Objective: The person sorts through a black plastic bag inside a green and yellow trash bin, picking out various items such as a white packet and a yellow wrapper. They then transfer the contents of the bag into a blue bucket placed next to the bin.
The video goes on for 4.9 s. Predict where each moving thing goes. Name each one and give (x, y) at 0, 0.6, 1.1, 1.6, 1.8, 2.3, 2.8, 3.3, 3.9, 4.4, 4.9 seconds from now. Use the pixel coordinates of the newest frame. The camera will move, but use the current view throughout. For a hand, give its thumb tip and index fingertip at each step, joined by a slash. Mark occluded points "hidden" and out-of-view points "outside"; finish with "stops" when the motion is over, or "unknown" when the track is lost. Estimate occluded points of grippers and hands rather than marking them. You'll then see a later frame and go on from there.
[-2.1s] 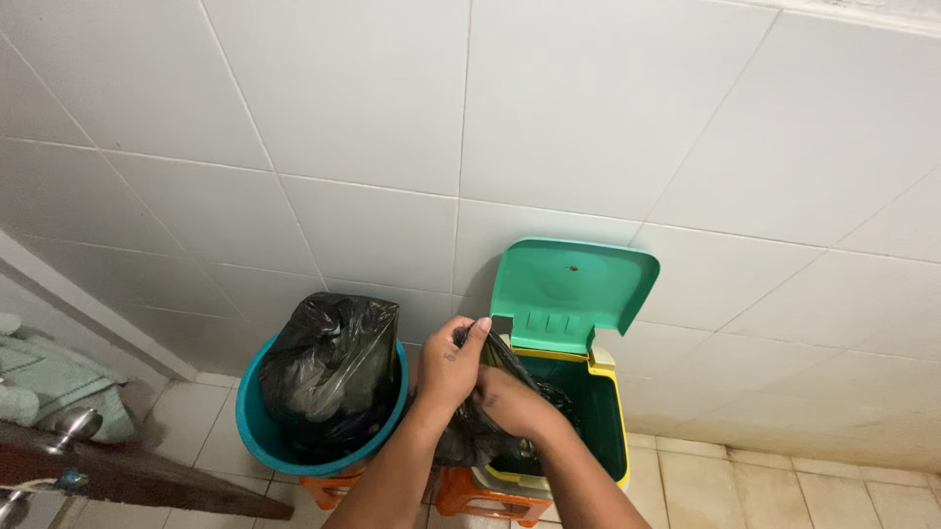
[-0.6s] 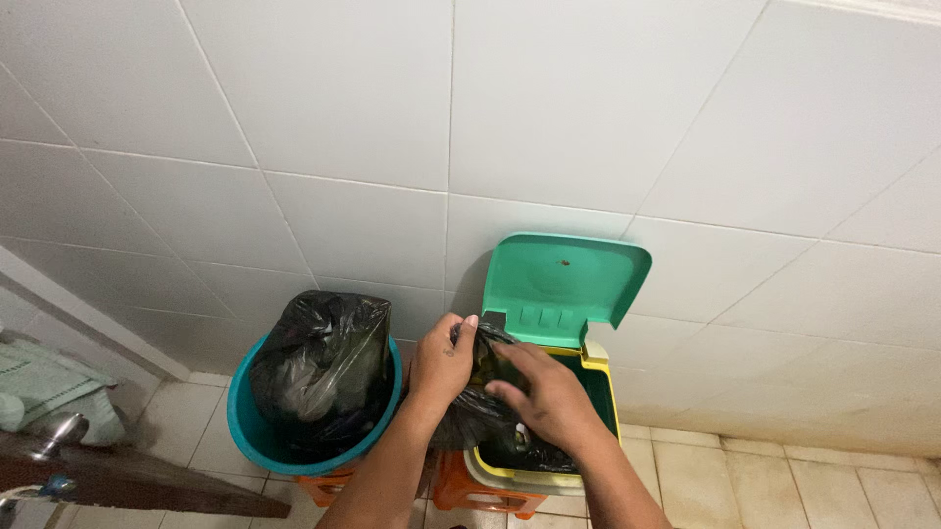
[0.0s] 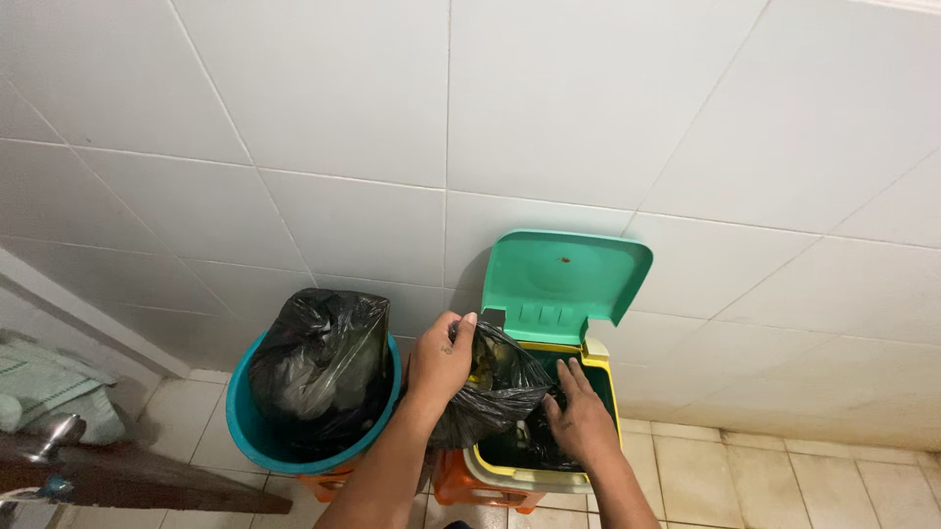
small black trash bag: (491, 385) (488, 366) (470, 377) (477, 369) stops
left hand: (472, 315)/(465, 331) (473, 309)/(466, 328) (474, 314)/(465, 338) (476, 321)/(467, 345) (477, 321)/(465, 344) (481, 325)/(470, 345) (482, 327)/(472, 345) (485, 329)/(473, 351) (488, 330)/(479, 350) (486, 332)/(478, 358) (492, 332)/(488, 352)
right hand: (549, 397)/(564, 360) (520, 331)/(517, 334) (511, 322)/(506, 322) (542, 365)/(559, 326) (547, 377)/(561, 338) (544, 384)/(559, 344) (542, 387)/(558, 347) (537, 398)/(551, 361) (524, 400)/(536, 368) (518, 404)/(528, 373) (518, 439)/(517, 435)

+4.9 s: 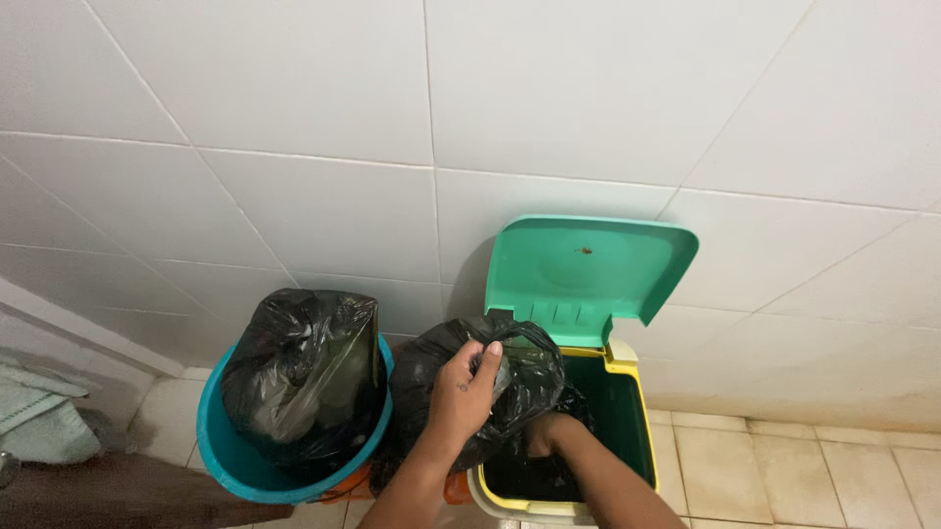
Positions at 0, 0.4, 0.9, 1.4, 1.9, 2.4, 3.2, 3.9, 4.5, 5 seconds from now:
small black trash bag: (482, 388) (476, 384) (477, 387) (477, 395) (472, 398) (458, 429) (459, 439) (488, 408) stops
left hand: (496, 346)/(493, 368) (495, 344)/(489, 371) (490, 347)/(487, 375) (482, 346)/(471, 361) (473, 348)/(463, 369) (471, 353)/(461, 361) (466, 348)/(465, 351) (477, 345)/(468, 364) (478, 343)/(471, 359) (485, 349)/(479, 366)
right hand: (531, 448)/(530, 443) (482, 387)/(478, 376) (479, 397)/(474, 381) (551, 436)/(543, 410) (602, 399)/(594, 384) (489, 400)/(481, 379) (465, 418)/(454, 396) (580, 387)/(568, 387) (582, 421)/(571, 404) (568, 419)/(564, 416)

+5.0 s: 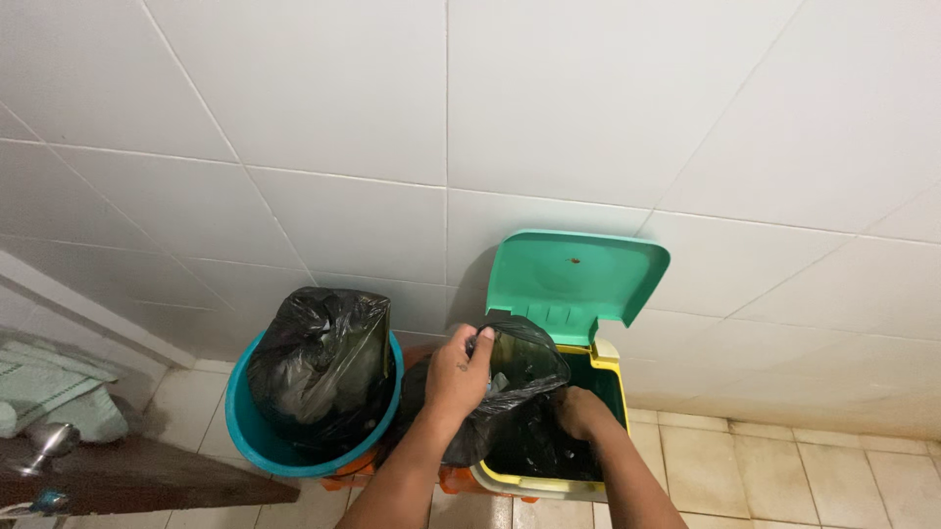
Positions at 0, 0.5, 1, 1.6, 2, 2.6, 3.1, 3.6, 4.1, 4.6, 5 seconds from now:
small black trash bag: (491, 385) (488, 384) (487, 387) (486, 387) (483, 385) (494, 389) (494, 400) (472, 411) (458, 414) (466, 419) (480, 425)
green wrapper: hidden hidden hidden hidden hidden (544, 418) (603, 394) hidden hidden hidden hidden
left hand: (489, 332)/(483, 348) (499, 330)/(490, 344) (512, 330)/(504, 338) (505, 335)/(496, 343) (499, 334)/(490, 344) (490, 334)/(476, 346) (489, 340)/(476, 351) (503, 347)/(497, 344) (489, 344)/(481, 345) (496, 351)/(487, 357) (487, 345)/(474, 356)
right hand: (560, 404)/(556, 403) (498, 427)/(495, 417) (503, 387)/(506, 366) (469, 367)/(467, 358) (468, 373)/(467, 362) (541, 421)/(540, 403) (600, 397)/(604, 391) (488, 384)/(486, 364) (463, 384)/(456, 367) (490, 402)/(489, 386) (501, 425)/(522, 405)

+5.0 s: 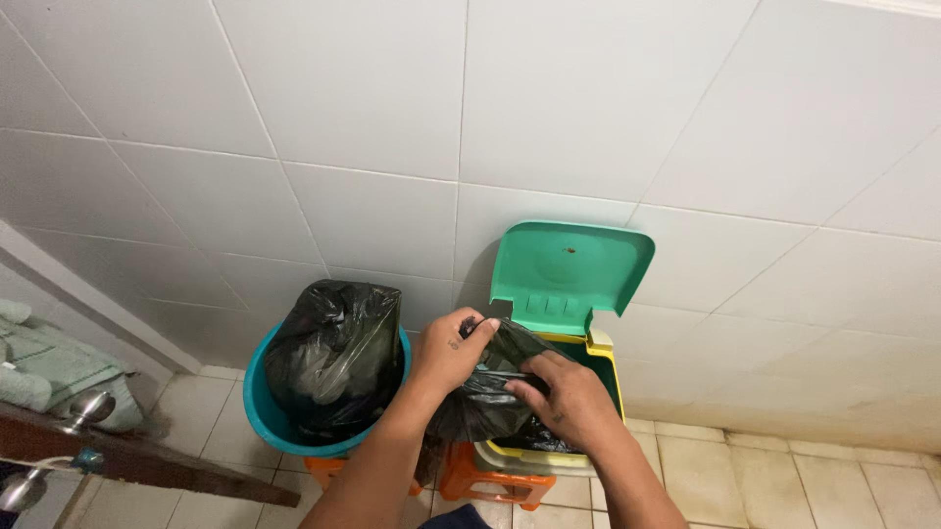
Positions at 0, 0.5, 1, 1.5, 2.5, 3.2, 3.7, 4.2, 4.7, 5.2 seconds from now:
small black trash bag: (488, 389) (490, 392) (487, 380) (479, 385) (482, 381) (537, 383) (519, 371) (530, 381) (545, 399) (528, 368)
left hand: (495, 320)/(483, 333) (509, 335)/(497, 347) (493, 345)/(477, 312) (506, 347)/(493, 301) (469, 314)/(469, 315) (546, 335)/(500, 277) (474, 330)/(473, 322) (489, 359)/(496, 341) (553, 366)/(566, 319) (526, 296)/(518, 296)
right hand: (508, 387)/(525, 372) (507, 364)/(525, 302) (538, 326)/(546, 320) (516, 322)/(526, 308) (468, 386)/(492, 326) (543, 318)/(543, 310) (554, 340)/(559, 332) (565, 348)/(566, 339) (554, 360)/(545, 345) (539, 313)/(537, 295)

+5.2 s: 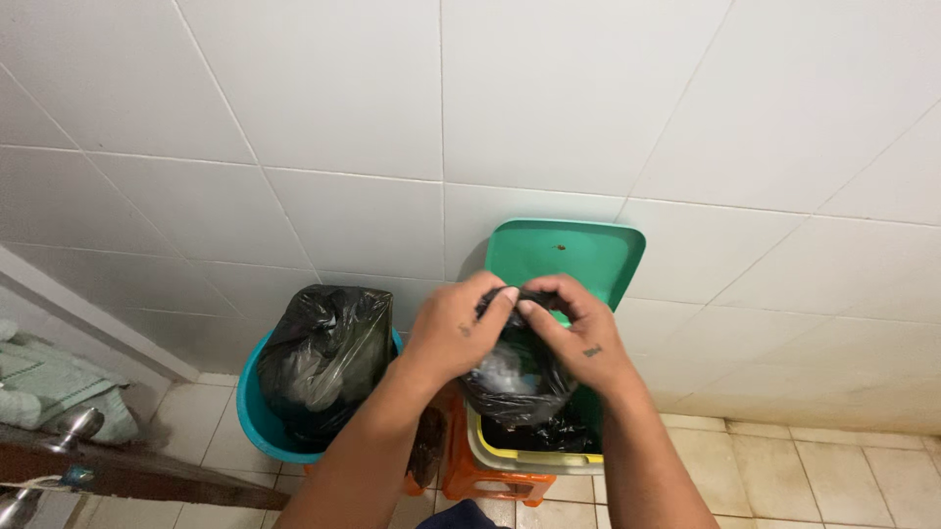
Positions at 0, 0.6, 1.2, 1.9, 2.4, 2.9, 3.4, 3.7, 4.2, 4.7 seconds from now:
small black trash bag: (518, 367) (443, 371) (469, 371) (474, 370) (471, 376) (475, 379) (470, 372) (484, 374) stops
crumpled black plastic bag: (553, 433) (553, 433) (553, 433) (553, 433) (553, 433) (553, 433) (553, 433) (553, 433) (553, 433) (559, 384)
green wrapper: hidden (447, 358) (463, 364) stops
left hand: (513, 295)/(505, 295) (446, 305)/(441, 313) (463, 323)/(463, 299) (475, 340)/(471, 319) (485, 331)/(492, 310) (474, 324)/(466, 346) (458, 307)/(459, 316) (461, 312)/(461, 319) stops
right hand: (527, 311)/(526, 293) (460, 374)/(457, 361) (489, 403)/(504, 318) (494, 383)/(506, 318) (496, 376)/(507, 329) (500, 352)/(512, 320) (496, 391)/(497, 335) (537, 347)/(536, 357) (519, 405)/(512, 401) (496, 435)/(496, 425)

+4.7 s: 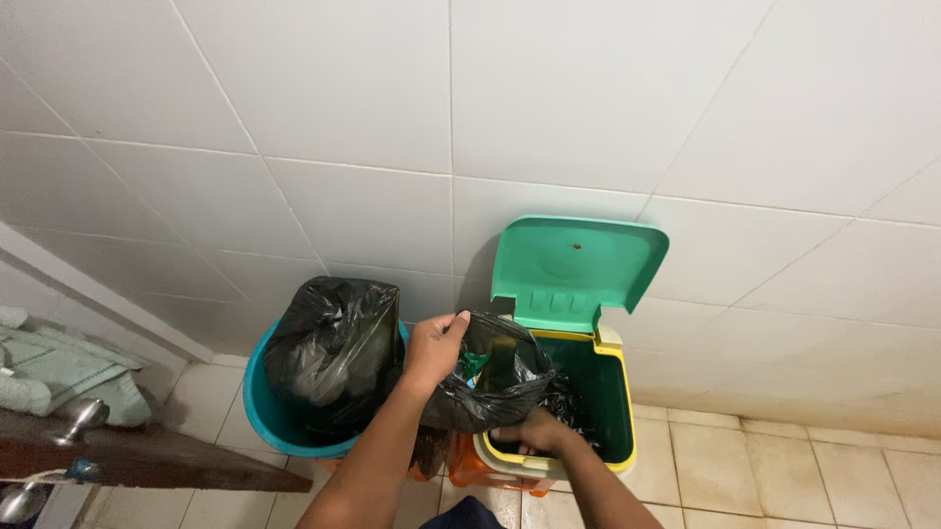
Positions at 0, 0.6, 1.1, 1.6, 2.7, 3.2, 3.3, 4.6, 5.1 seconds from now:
small black trash bag: (493, 376) (493, 378) (491, 379) (488, 381) (481, 382) (463, 385) (463, 386) (471, 386) (471, 386)
left hand: (467, 314)/(465, 322) (472, 317)/(468, 333) (475, 317)/(470, 336) (478, 319)/(472, 335) (483, 317)/(470, 330) (512, 318)/(494, 339) (508, 317)/(502, 343) (491, 311)/(497, 334) (492, 312)/(500, 332)
right hand: (499, 434)/(500, 423) (496, 436)/(499, 439) (488, 416)/(491, 424) (492, 439)/(492, 437) (560, 352)/(555, 354) (513, 338)/(511, 331) (503, 348)/(498, 338) (500, 381)/(497, 378) (493, 383)/(490, 379)

